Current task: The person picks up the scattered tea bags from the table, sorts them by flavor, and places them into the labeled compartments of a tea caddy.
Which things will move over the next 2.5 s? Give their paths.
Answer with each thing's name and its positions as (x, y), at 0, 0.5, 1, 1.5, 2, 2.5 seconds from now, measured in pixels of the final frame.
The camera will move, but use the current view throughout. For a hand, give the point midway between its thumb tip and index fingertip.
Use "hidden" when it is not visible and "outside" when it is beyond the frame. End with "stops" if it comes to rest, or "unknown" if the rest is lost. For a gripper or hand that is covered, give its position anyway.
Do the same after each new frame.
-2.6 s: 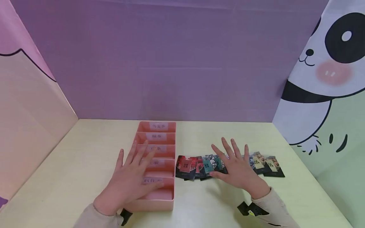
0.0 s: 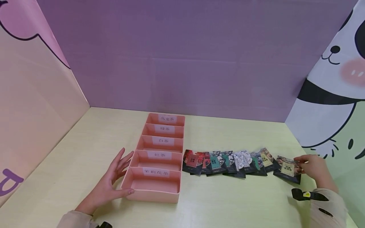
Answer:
black tea bag with yellow label: (288, 169) (282, 162) (276, 153) (269, 144) (234, 121) (210, 112)

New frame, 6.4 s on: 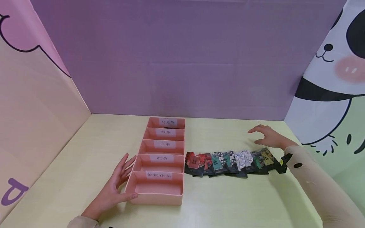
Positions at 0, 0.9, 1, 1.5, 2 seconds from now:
black tea bag with yellow label: (267, 159) (267, 159) (267, 159) (268, 157) (270, 140)

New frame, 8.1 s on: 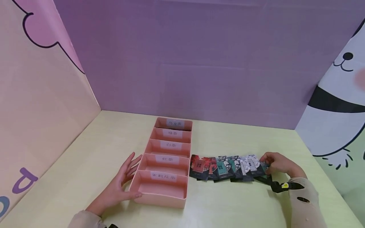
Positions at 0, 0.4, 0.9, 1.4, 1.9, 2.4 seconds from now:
black tea bag with green label: (263, 170) (264, 170) (272, 171) (278, 162) (255, 143) (231, 134)
right hand: (256, 167) (259, 164) (269, 160) (279, 151) (259, 134) (236, 126)

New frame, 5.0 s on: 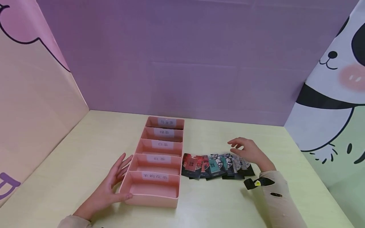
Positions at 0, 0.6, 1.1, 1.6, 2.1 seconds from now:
white and black tea bag: (245, 165) (244, 164) (247, 164) (255, 161) (240, 142)

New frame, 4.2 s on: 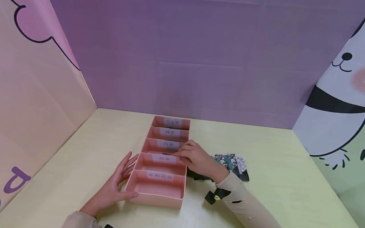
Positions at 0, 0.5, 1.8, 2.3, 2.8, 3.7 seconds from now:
white and black tea bag: (242, 168) (242, 168) (243, 165) (245, 163) (251, 153) (206, 137)
right hand: (172, 157) (187, 151) (234, 159) (243, 155) (252, 145) (211, 129)

